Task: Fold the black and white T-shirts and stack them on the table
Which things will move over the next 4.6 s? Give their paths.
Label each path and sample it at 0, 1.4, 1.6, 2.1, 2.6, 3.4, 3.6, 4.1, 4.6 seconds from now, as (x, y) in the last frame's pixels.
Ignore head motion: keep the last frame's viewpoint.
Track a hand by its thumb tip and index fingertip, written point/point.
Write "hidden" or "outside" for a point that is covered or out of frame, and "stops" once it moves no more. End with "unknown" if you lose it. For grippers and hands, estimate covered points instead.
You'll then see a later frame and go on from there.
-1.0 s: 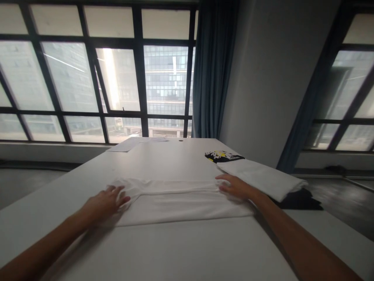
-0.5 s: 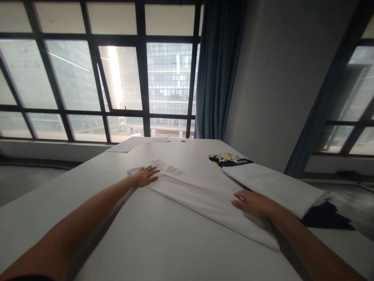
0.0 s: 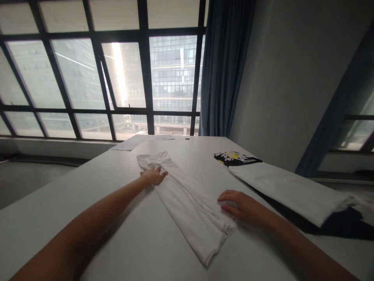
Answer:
small white T-shirt: (186, 203) (180, 206) (180, 207) (178, 208) (179, 210) (177, 205) (178, 206) (177, 208) (177, 210)
left hand: (166, 170)/(160, 168) (167, 265)/(166, 256) (163, 256)/(155, 259) (166, 277)/(176, 243) (146, 248)/(156, 241) (154, 203)/(155, 191) (162, 235)/(168, 208) (142, 252)/(160, 216) (151, 222)/(156, 221)
right hand: (220, 207)/(217, 205) (202, 238)/(199, 227) (203, 239)/(199, 226) (193, 237)/(188, 226) (220, 234)/(204, 229) (200, 203)/(200, 193) (195, 219)/(192, 198) (213, 224)/(200, 209) (207, 215)/(200, 216)

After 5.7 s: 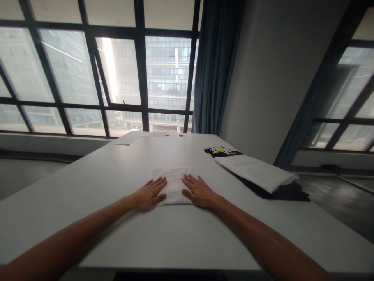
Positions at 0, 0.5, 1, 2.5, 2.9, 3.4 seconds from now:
small white T-shirt: (174, 187) (176, 188) (176, 187) (202, 141) (211, 144) (223, 149)
left hand: (166, 195)/(169, 181) (177, 179)/(174, 171) (181, 183)/(177, 174) (151, 186)/(153, 176) (151, 185)/(152, 177) (170, 177)/(167, 168)

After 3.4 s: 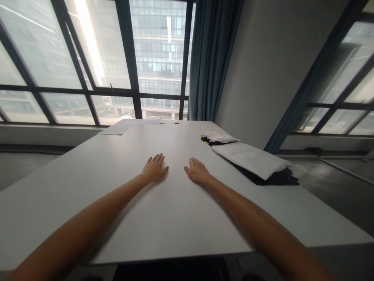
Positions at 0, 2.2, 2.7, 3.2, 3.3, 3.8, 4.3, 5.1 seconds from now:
large white T-shirt: (251, 158) hidden (178, 173) (191, 171) (184, 181) (188, 169) (98, 130) (92, 167)
plain black T-shirt: (275, 177) (275, 177) (275, 177) (275, 177) (275, 177) (275, 177) (275, 177) (255, 161)
left hand: (167, 169)/(164, 159) (172, 171)/(167, 176) unknown

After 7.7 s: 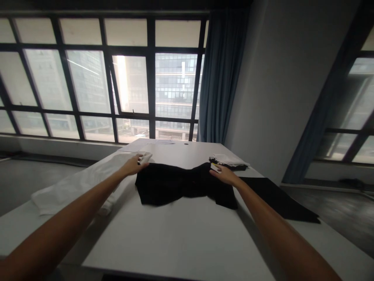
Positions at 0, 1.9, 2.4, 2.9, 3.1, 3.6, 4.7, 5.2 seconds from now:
plain black T-shirt: (181, 183) (104, 170) (110, 172) (117, 169) (120, 171) hidden (101, 182) (101, 182)
plain black T-shirt: (275, 197) (275, 197) (269, 193) (217, 189) (190, 188) (177, 186) (182, 178) (175, 197)
left hand: (150, 164)/(144, 157) (97, 186)/(101, 179) (117, 187)/(116, 176) (126, 177)/(131, 169) (160, 190)/(159, 181) unknown
right hand: (210, 172)/(213, 164) (225, 178)/(228, 169) (240, 188)/(248, 188) (218, 187)/(224, 184) (200, 186)/(201, 180) (202, 192)/(199, 185) (211, 187)/(210, 186) (204, 189)/(201, 178)

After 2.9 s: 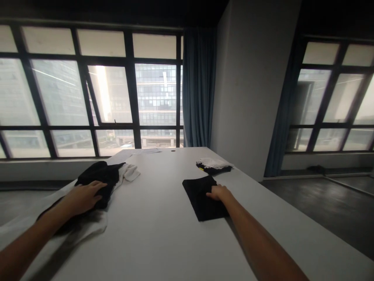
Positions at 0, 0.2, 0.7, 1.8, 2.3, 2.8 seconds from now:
plain black T-shirt: (88, 191) (92, 193) hidden (58, 215) stops
plain black T-shirt: (205, 197) (177, 200) (164, 200) (167, 191) (162, 214) (158, 195)
left hand: (101, 199)/(108, 189) (143, 208)/(142, 197) unknown
right hand: (206, 194)/(212, 190) (187, 196)/(188, 189) (190, 202)/(186, 195) (198, 196)/(198, 195) (191, 200)/(188, 187) (214, 192)/(211, 194)

